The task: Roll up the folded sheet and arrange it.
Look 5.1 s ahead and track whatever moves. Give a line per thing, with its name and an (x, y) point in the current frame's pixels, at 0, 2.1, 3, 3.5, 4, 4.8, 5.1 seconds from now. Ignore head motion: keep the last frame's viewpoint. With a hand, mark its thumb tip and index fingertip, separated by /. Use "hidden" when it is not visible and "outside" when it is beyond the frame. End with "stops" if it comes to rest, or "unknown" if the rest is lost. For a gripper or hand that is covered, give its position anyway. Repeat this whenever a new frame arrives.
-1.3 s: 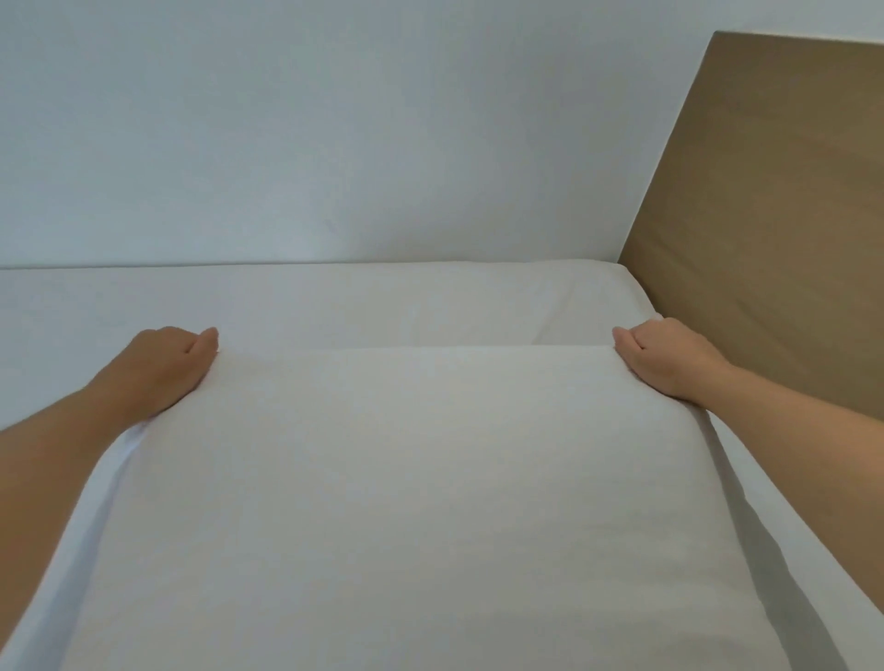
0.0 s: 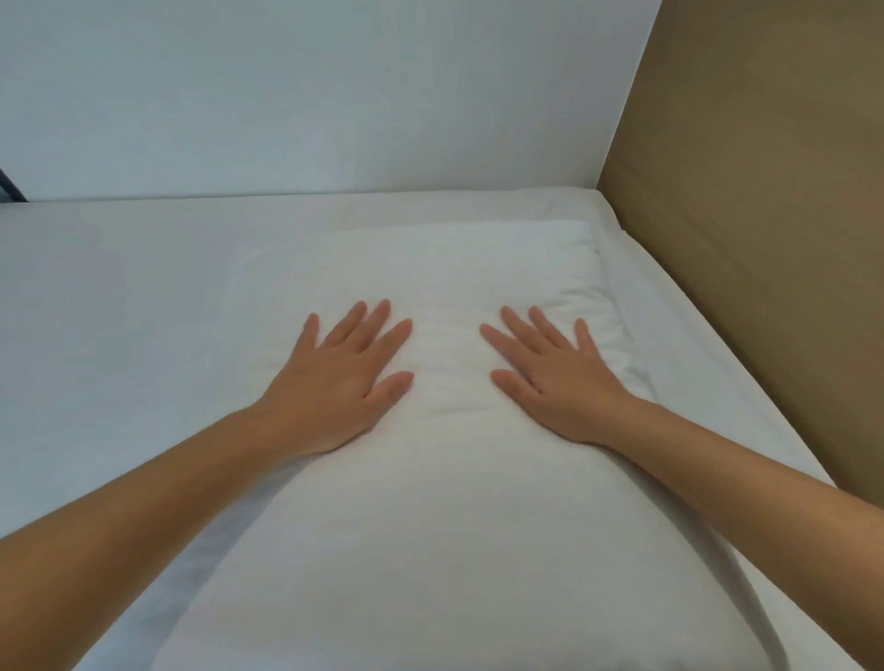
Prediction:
folded white duvet: (456, 443) (618, 301) (621, 333) (579, 318) (579, 314) (629, 304) (629, 304)
left hand: (406, 372)/(404, 314) (498, 228)/(441, 255) (553, 253)/(484, 256) (461, 223)/(427, 243) (481, 210)/(450, 224) (647, 475)/(692, 378) (597, 466)/(665, 410)
right hand: (498, 369)/(487, 322) (831, 238)/(799, 253) (767, 264)/(785, 253) (642, 196)/(645, 181) (648, 207)/(649, 187) (852, 439)/(854, 356) (796, 480)/(817, 402)

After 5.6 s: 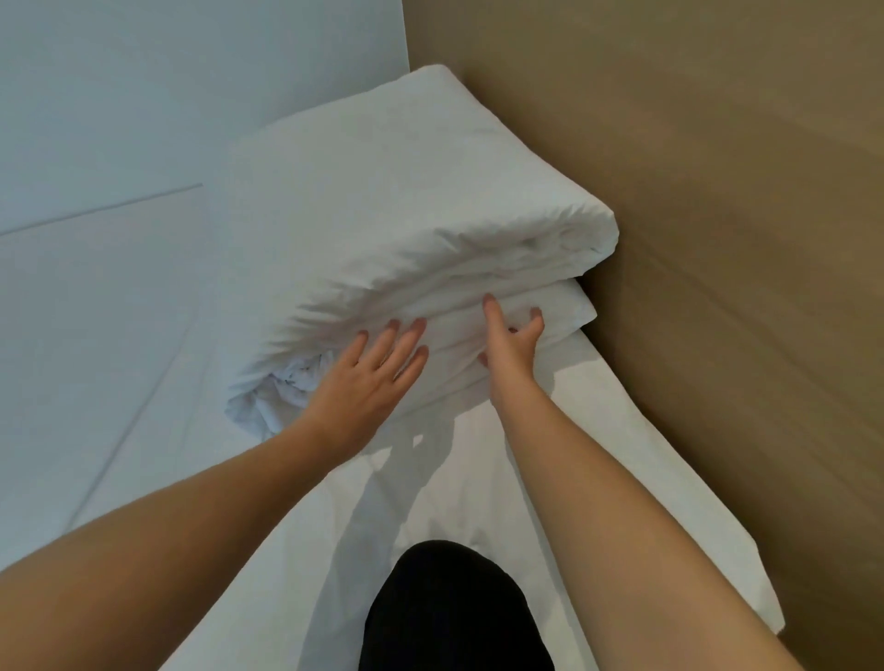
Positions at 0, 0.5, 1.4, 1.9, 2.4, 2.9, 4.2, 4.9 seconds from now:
left hand: (374, 389)/(415, 341) (436, 265)/(465, 195) (393, 322)/(398, 247) (323, 344)/(332, 270) (264, 374)/(229, 308) (277, 362)/(229, 308) (247, 378)/(223, 337) (221, 357)/(264, 351)
right hand: (482, 297)/(534, 307) (557, 265)/(585, 233) (546, 297)/(585, 274) (467, 351)/(493, 338) (380, 373)/(402, 373) (335, 362)/(328, 389) (342, 402)/(349, 377) (365, 414)/(345, 358)

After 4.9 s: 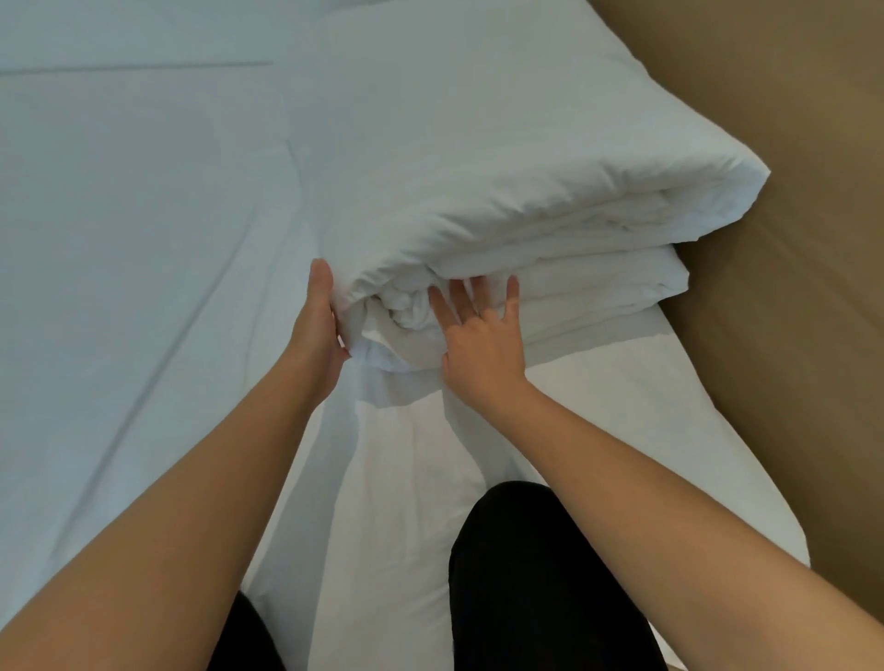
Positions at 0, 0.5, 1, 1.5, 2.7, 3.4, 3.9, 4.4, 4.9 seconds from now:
folded white duvet: (511, 173) (501, 162) (501, 162) (501, 162) (501, 162) (501, 162) (501, 162) (501, 162) (423, 144)
left hand: (327, 260)/(361, 263) (324, 250)/(346, 254) (337, 233)/(346, 240) (325, 238)/(352, 248) (348, 214)/(336, 188) (304, 145)/(309, 148) (288, 107)/(295, 118) (293, 102)/(289, 100) (311, 119)/(297, 116)
right hand: (451, 347)/(439, 286) (424, 318)/(400, 290) (382, 265)/(352, 246) (367, 251)/(346, 203) (375, 206)/(352, 178) (347, 100)/(344, 70) (336, 58)/(339, 46) (318, 57)/(311, 39) (300, 74)/(310, 67)

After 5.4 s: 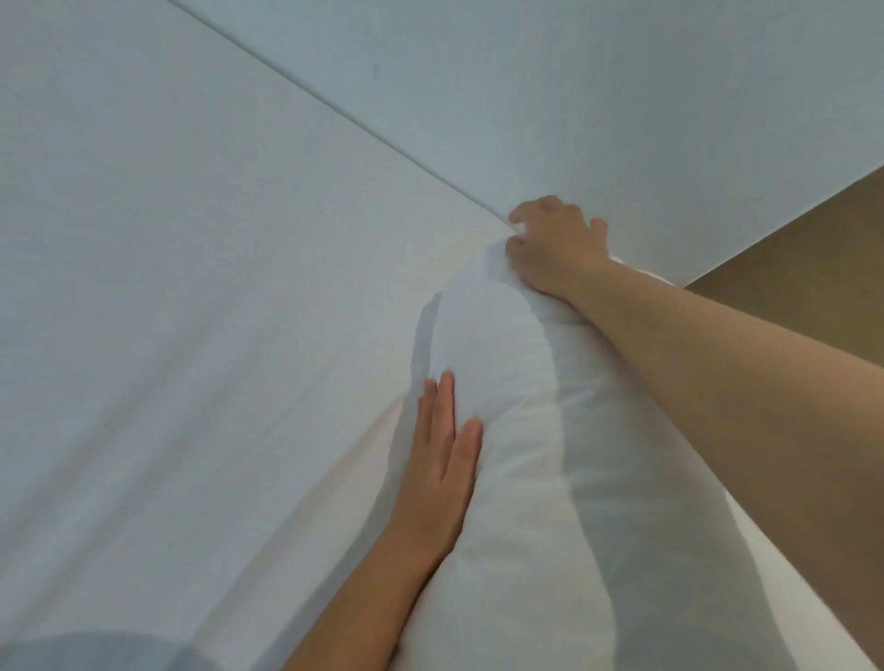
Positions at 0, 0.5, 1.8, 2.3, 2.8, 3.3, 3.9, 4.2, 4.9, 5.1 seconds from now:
left hand: (480, 415)/(450, 371) (462, 451)/(425, 410) (460, 642)/(410, 548) outside/(384, 652) outside outside outside (467, 581)/(439, 496) (488, 300)/(477, 301) (512, 327)/(508, 311)
right hand: (522, 238)/(514, 222) (440, 329)/(422, 306) (417, 496)/(413, 417) (415, 578)/(422, 470) outside/(419, 580) outside/(380, 661) outside/(411, 591) (448, 454)/(428, 417) (582, 273)/(588, 254) (571, 306)/(568, 280)

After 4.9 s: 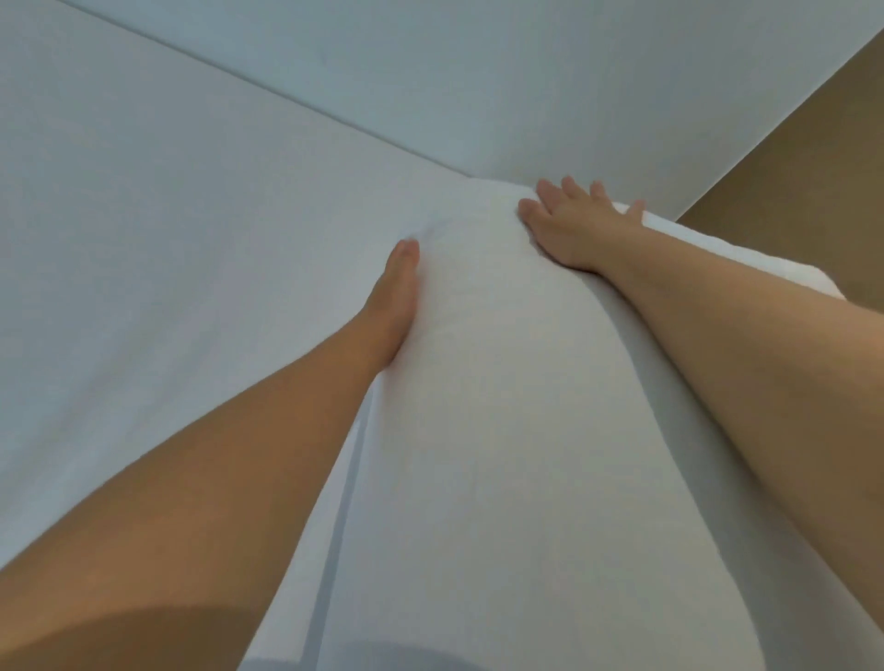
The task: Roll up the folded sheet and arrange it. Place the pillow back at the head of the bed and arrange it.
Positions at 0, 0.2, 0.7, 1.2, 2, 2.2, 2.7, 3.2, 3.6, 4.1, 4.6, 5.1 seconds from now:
left hand: (426, 242)/(427, 251) (449, 264)/(452, 252) (406, 660)/(389, 534) unknown
right hand: (524, 203)/(536, 185) (512, 236)/(516, 214) (512, 599)/(531, 473) unknown

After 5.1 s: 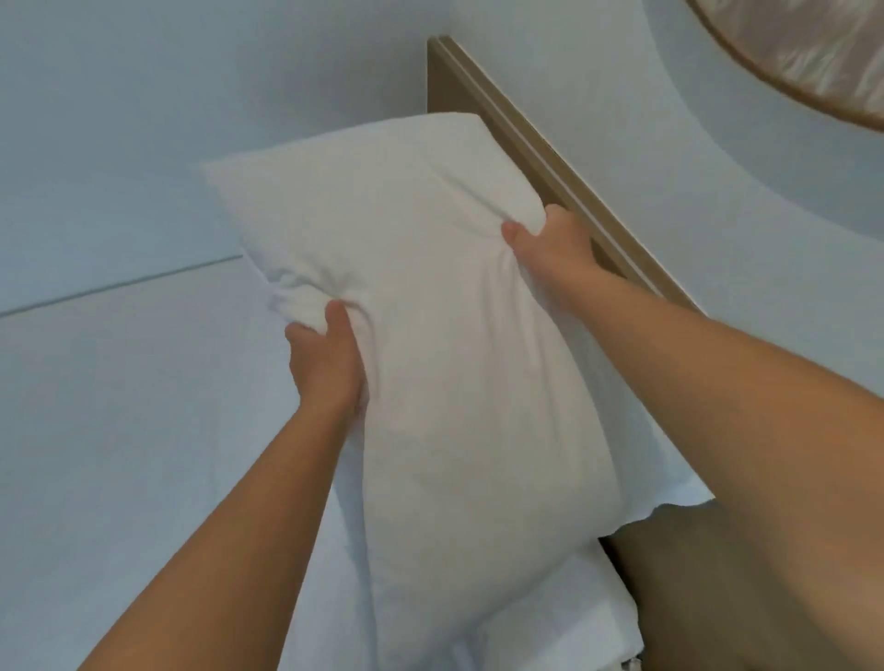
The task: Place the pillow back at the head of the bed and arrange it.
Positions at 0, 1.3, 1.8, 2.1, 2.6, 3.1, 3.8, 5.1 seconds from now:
white pillow: (442, 346) (446, 319) stops
left hand: (328, 301)/(306, 319) (439, 531)/(430, 465) outside outside unknown
right hand: (510, 216)/(527, 218) (535, 557)/(564, 512) outside outside unknown

